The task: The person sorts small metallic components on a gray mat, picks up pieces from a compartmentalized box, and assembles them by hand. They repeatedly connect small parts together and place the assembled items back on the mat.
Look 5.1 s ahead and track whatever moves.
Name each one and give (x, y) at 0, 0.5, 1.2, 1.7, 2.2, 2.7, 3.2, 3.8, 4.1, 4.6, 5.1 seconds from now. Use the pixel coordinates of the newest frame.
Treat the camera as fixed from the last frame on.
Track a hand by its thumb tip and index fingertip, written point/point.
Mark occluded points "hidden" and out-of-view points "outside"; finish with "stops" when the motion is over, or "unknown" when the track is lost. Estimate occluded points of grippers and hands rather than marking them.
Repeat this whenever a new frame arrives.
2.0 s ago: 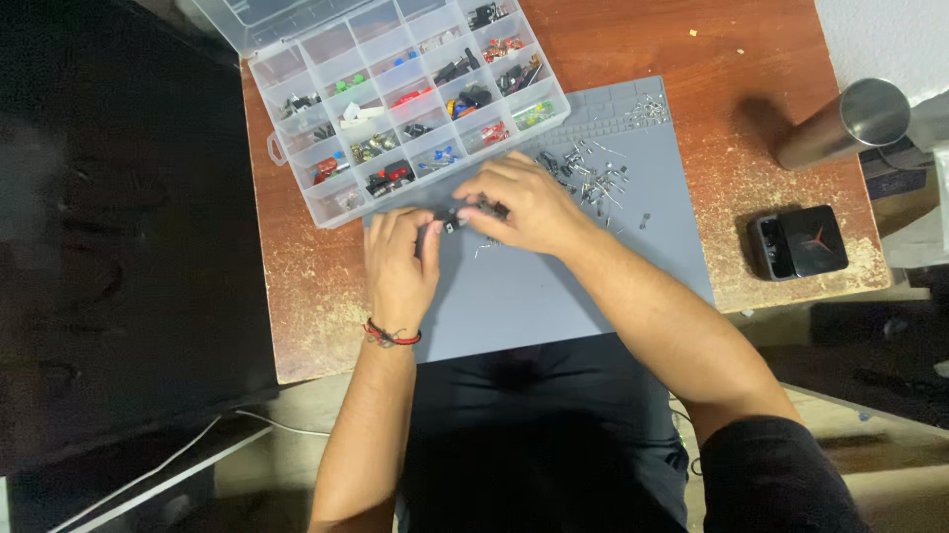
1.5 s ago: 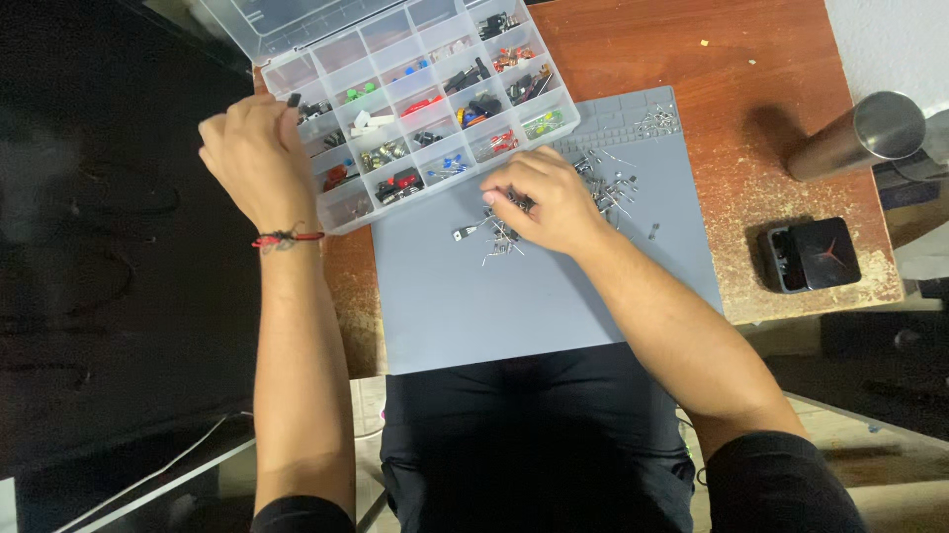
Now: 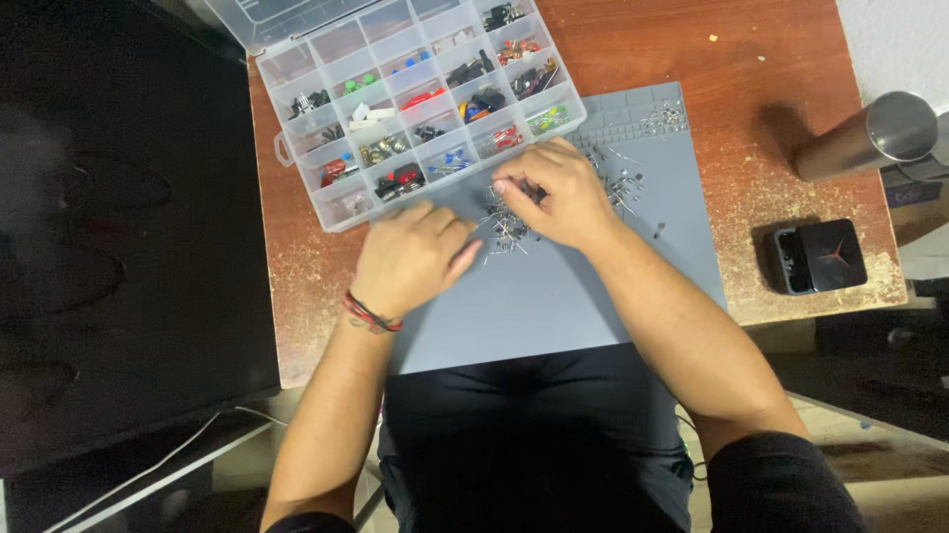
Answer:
small black switch with metal pins: (465, 229) (465, 225) (477, 213) (480, 211) (481, 210) (452, 214) (464, 221) (476, 213) (479, 212) (482, 213) (482, 219)
bunch of small black components: (529, 190) (529, 195) (515, 208) (524, 200) (524, 199) (527, 190) (527, 190) (523, 205) (523, 203) (520, 207) (520, 210)
left hand: (479, 242)/(465, 235) (469, 233)/(465, 215) (475, 220)/(466, 206) (479, 227)/(471, 202) (479, 221)/(478, 209) (459, 212)/(457, 208) (473, 221)/(466, 210) (472, 215)/(476, 208) (472, 215)/(478, 208) (476, 217)/(483, 211) (476, 220)/(481, 218)
right hand: (498, 181)/(495, 179) (495, 186)/(493, 183) (488, 218)/(485, 212) (492, 205)/(487, 205) (492, 207)/(489, 201) (498, 191)/(492, 190) (500, 193)/(494, 188) (490, 212)/(487, 206) (493, 209)/(490, 203) (493, 214)/(492, 211) (494, 219)/(495, 217)

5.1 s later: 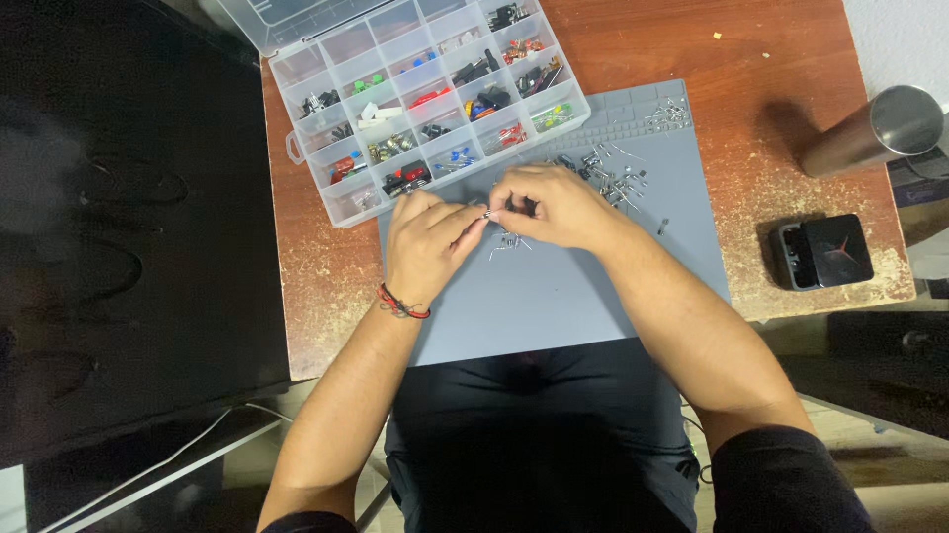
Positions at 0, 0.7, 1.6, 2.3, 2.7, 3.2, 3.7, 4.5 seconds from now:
left hand: (480, 215)/(485, 213) (479, 210)/(483, 199) (489, 218)/(484, 203) (485, 218)/(486, 207) (484, 216)/(486, 208) (481, 215)/(485, 207) (481, 216)/(485, 209) (481, 209)/(475, 190)
right hand: (498, 215)/(500, 213) (493, 204)/(496, 199) (492, 204)/(493, 201) (489, 206)/(492, 203) (488, 207)/(492, 207) (486, 205)/(490, 207) (486, 206)/(492, 210) (490, 196)/(485, 191)

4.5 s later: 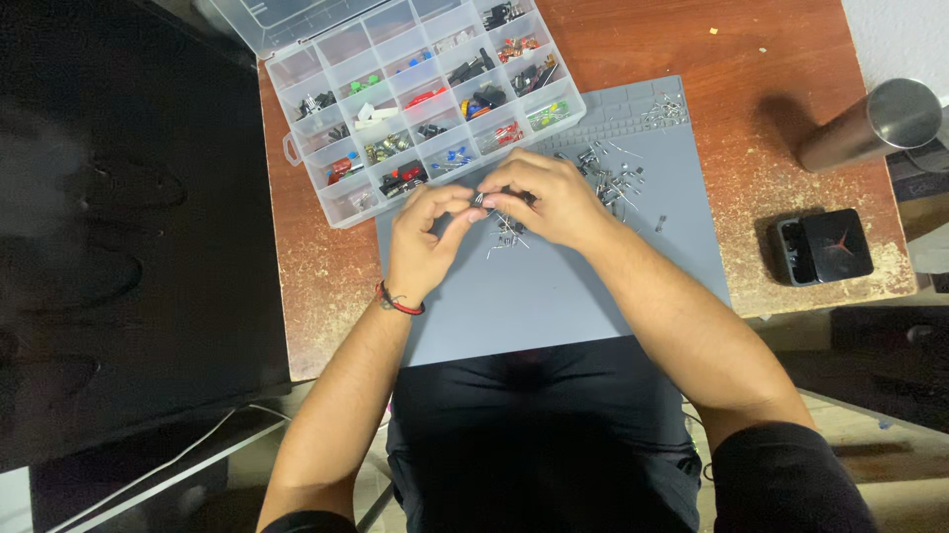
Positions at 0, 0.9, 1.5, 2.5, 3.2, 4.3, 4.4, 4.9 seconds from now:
left hand: (477, 208)/(471, 189) (473, 206)/(475, 191) (473, 206)/(476, 191) (470, 204)/(478, 196) (273, 120)/(285, 91) (467, 218)/(461, 208) stops

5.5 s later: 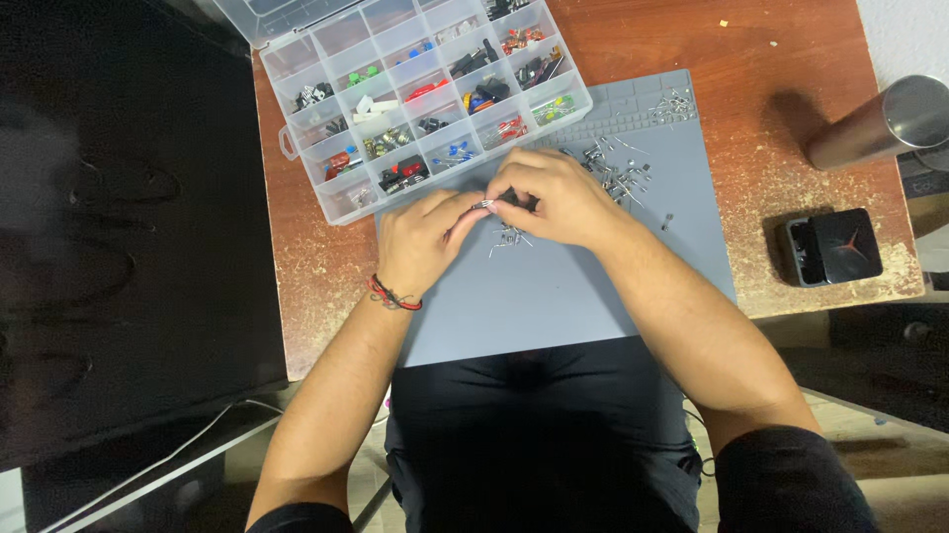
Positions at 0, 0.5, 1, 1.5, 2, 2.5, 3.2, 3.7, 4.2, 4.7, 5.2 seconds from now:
right hand: (493, 205)/(492, 201) (492, 206)/(495, 202) (493, 207)/(495, 204) (489, 202)/(493, 201) (487, 202)/(491, 203) (486, 198)/(490, 195) (487, 192)/(484, 186) (486, 209)/(481, 203) (486, 220)/(489, 211) (488, 226)/(493, 220) (485, 223)/(494, 217)

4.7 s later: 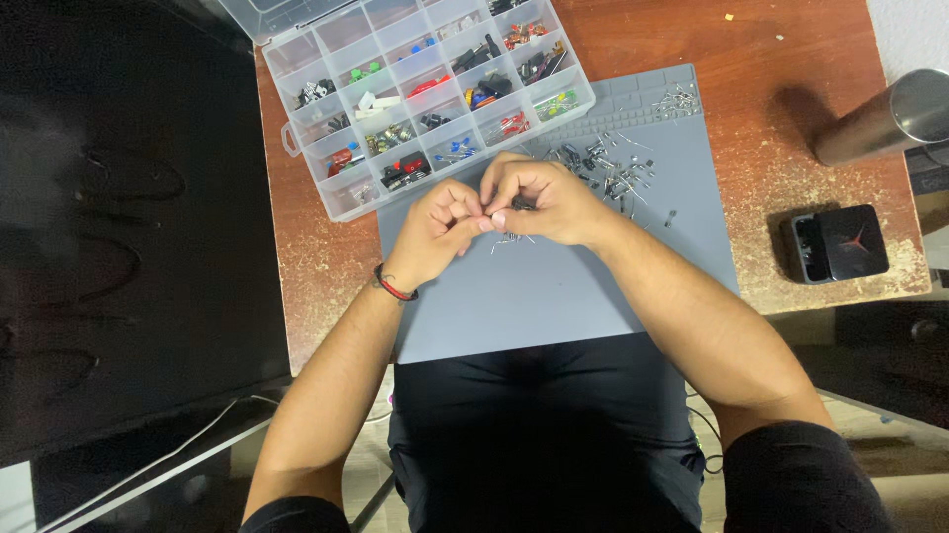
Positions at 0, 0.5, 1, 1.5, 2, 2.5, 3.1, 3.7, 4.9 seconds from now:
small black switch with metal pins: (486, 213) (486, 213) (483, 195) (474, 189) (483, 184) (471, 193) (292, 87) hidden hidden
small black switch with metal pins: hidden hidden hidden hidden hidden hidden (470, 205) (470, 205) (490, 190)
bunch of small black components: (523, 201) (522, 201) (525, 192) (519, 184) (517, 187) (516, 189) (518, 185) (516, 182) (531, 186)
left hand: (488, 222)/(476, 211) (487, 220)/(473, 210) (486, 205)/(475, 190) (481, 200)/(472, 177) (481, 196)/(482, 179) (465, 192)/(478, 184) (288, 96)/(283, 70) (311, 116)/(327, 116) (486, 191)/(489, 185)
right hand: (490, 223)/(495, 216) (487, 219)/(495, 214) (485, 199)/(488, 193) (490, 180)/(488, 176) (495, 176)/(491, 187) (485, 190)/(496, 186) (492, 179)/(506, 181) (492, 174)/(486, 173) (500, 180)/(494, 170)

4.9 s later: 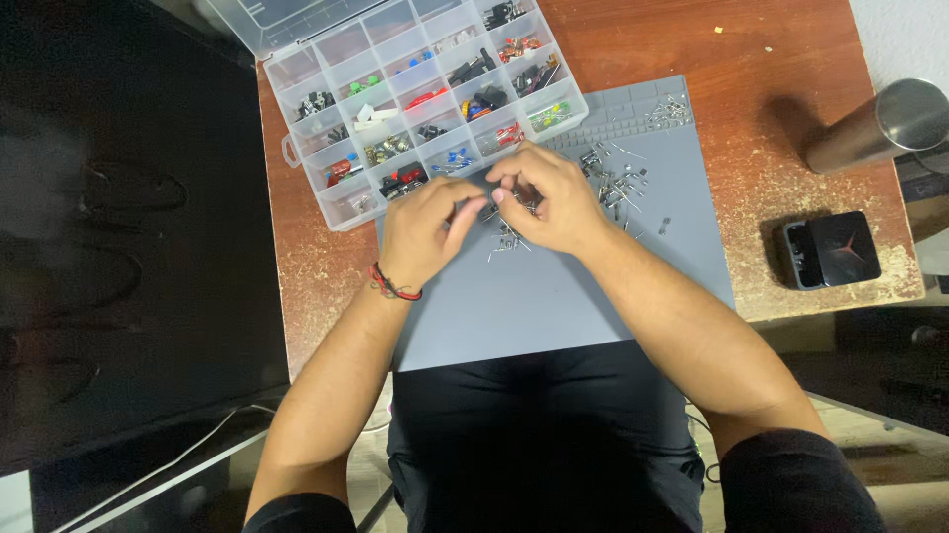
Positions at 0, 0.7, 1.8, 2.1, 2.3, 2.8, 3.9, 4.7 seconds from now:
bunch of small black components: (526, 195) (529, 202) (528, 208) (528, 209) (527, 210) (524, 207) (519, 214) (536, 193)
right hand: (496, 190)/(490, 180) (491, 196)/(495, 194) (492, 205)/(502, 207) (493, 205)/(502, 209) (490, 207)/(499, 211) (490, 195)/(493, 199) (488, 193)/(487, 198) (498, 187)/(497, 183)

